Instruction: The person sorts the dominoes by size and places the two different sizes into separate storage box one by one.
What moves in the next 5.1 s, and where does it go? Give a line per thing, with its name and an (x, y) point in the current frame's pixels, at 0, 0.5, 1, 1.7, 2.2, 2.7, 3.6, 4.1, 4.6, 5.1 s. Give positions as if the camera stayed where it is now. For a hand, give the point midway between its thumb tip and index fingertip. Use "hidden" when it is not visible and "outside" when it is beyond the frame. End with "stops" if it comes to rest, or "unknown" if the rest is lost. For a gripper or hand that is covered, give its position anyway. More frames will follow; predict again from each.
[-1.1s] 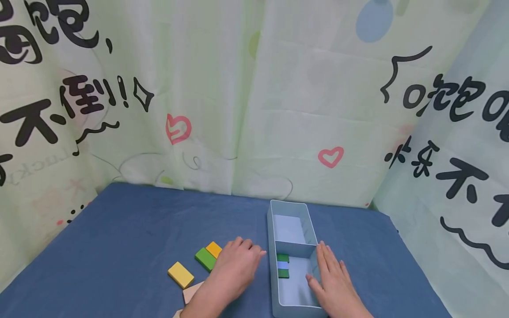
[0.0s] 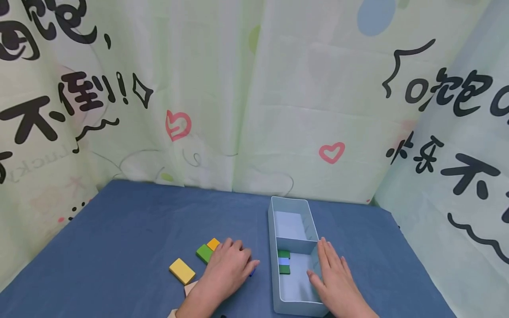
small dark blue domino: (251, 273) (248, 270) (248, 271) (250, 273) (252, 278) (254, 284) (251, 286) (251, 285) (253, 282) (251, 275)
left hand: (259, 261) (256, 267) (252, 269) (258, 271) (266, 278) (263, 285) (261, 287) (261, 286) (263, 282) (263, 275)

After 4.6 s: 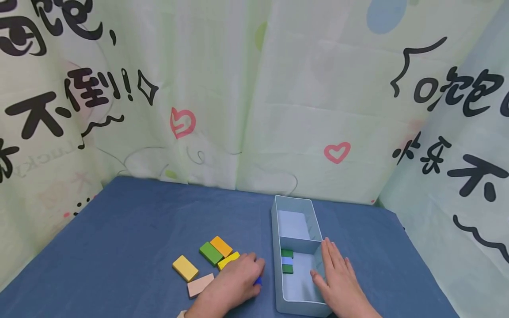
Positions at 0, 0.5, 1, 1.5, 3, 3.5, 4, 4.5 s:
small dark blue domino: (258, 281) (256, 275) (259, 271) (267, 266) (302, 268) hidden hidden hidden
left hand: (266, 280) (266, 273) (269, 270) (276, 264) (309, 267) (310, 274) (304, 280) (304, 280)

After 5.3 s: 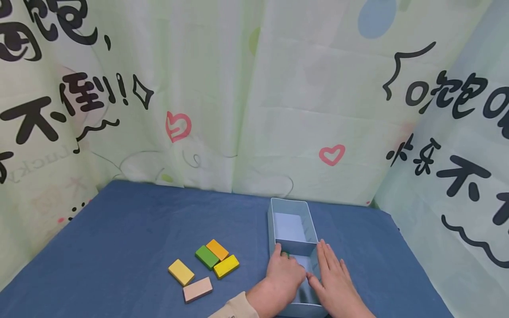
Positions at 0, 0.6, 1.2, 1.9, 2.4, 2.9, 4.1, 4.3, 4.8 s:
left hand: (301, 278) (300, 273) (303, 273) (276, 251) (248, 243) (237, 249) (244, 269) stops

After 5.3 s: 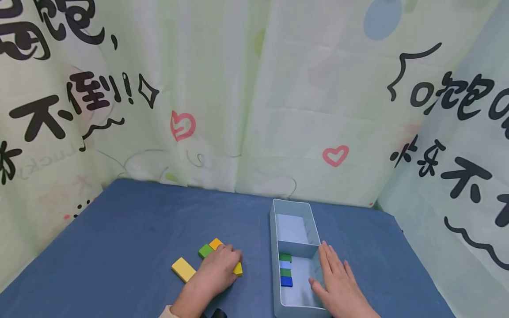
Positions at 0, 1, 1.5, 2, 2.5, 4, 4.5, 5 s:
large bright yellow domino: (237, 269) (237, 269) (237, 268) (239, 268) (245, 258) (271, 233) (283, 232) (297, 233)
left hand: (245, 268) (245, 268) (245, 268) (246, 267) (253, 260) (274, 231) (283, 230) (297, 228)

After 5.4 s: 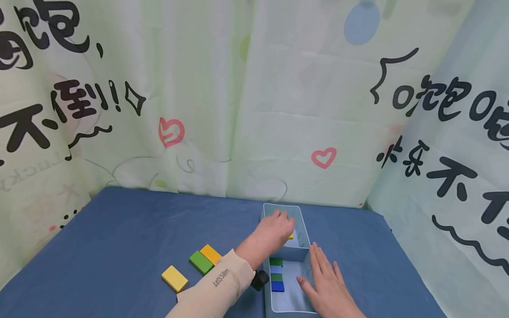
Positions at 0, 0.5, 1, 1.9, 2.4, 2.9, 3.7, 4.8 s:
left hand: (293, 231) (291, 240) (287, 245) (283, 235) (257, 236) (237, 242) (224, 260) (226, 260)

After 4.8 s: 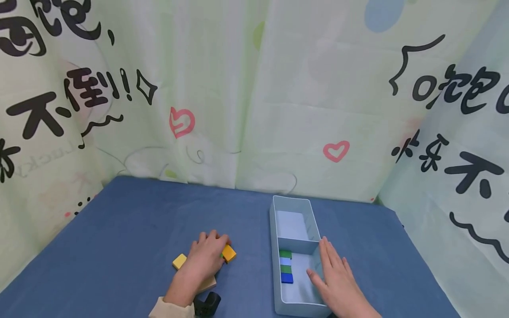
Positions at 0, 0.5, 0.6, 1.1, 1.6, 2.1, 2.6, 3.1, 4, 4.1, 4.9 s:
large orange domino: (227, 253) (230, 253) (232, 252) (242, 258) (244, 259) (244, 259) (245, 259) (243, 258) (243, 257) (244, 256) (251, 239)
left hand: (236, 251) (240, 252) (241, 252) (252, 256) (256, 259) (256, 259) (256, 259) (254, 258) (254, 257) (255, 256) (261, 238)

